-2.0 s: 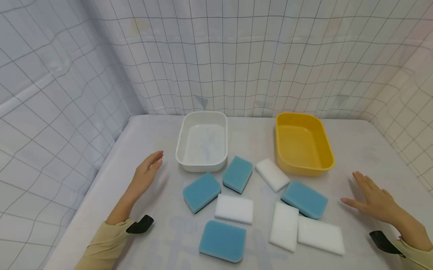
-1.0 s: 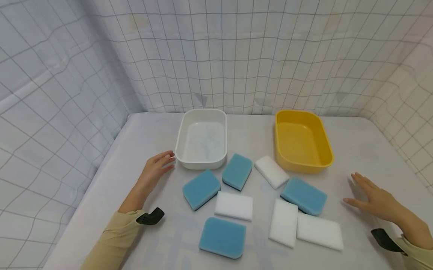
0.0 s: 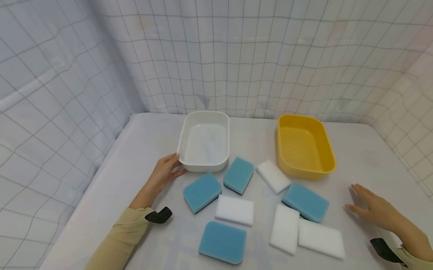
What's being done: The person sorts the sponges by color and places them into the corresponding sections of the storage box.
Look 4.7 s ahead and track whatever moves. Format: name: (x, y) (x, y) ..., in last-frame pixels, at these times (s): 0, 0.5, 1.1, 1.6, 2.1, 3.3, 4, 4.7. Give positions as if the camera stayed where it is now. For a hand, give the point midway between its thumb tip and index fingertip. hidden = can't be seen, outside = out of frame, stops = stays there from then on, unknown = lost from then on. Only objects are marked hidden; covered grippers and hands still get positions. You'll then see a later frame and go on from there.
blue sponge with dark underside: (305, 202) (305, 202) (305, 202) (305, 202) (306, 201) (307, 201) (306, 197) (295, 188)
right hand: (340, 194) (332, 195) (319, 196) (313, 201) (307, 206) (308, 203) (307, 200) (295, 190)

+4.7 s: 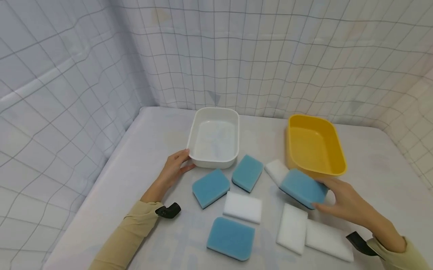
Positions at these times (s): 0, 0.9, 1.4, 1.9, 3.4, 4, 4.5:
blue sponge with dark underside: (304, 189) (286, 168) (273, 160) (261, 151) (224, 142) (218, 144) (216, 152)
right hand: (305, 191) (289, 171) (276, 161) (263, 152) (227, 143) (220, 144) (224, 144)

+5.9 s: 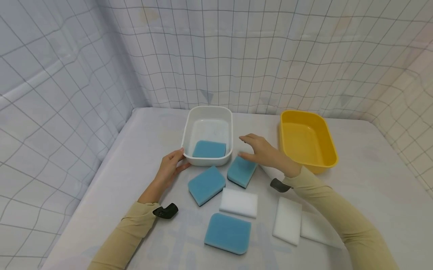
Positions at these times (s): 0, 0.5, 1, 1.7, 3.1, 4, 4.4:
blue sponge with dark underside: (242, 170) (242, 170) (242, 170) (241, 170) (239, 169) (243, 160) (244, 155)
right hand: (231, 146) (234, 152) (235, 157) (234, 161) (233, 168) (238, 158) (239, 153)

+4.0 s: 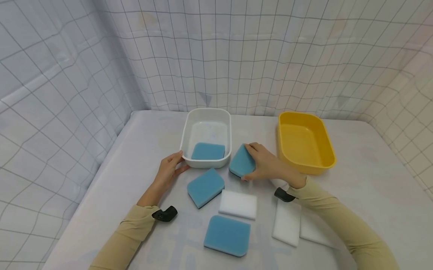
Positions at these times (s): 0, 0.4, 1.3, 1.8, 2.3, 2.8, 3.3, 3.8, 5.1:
blue sponge with dark underside: (242, 162) (243, 157) (238, 148) (226, 145) (222, 144) (217, 141) stops
right hand: (237, 160) (238, 155) (232, 147) (221, 145) (216, 143) (212, 141) (209, 141) (207, 145) (209, 147)

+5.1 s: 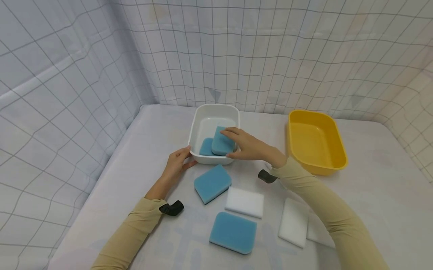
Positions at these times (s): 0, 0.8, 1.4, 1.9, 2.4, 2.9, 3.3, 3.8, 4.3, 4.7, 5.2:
right hand: (217, 144) (213, 151) (206, 163) (203, 173) (202, 186) (202, 188) (203, 186) (203, 186) (202, 185) (202, 184) (200, 180)

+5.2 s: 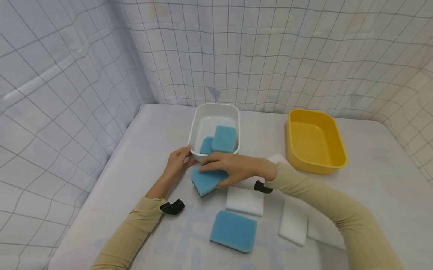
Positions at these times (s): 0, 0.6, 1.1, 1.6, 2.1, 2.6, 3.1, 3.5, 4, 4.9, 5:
blue sponge with dark underside: (208, 178) (205, 166) (212, 142) (218, 124) (221, 116) (221, 111) (220, 112) (217, 124) stops
right hand: (201, 179) (197, 166) (204, 144) (211, 125) (214, 118) (215, 113) (215, 112) (217, 115) (218, 116) (219, 135) (218, 139)

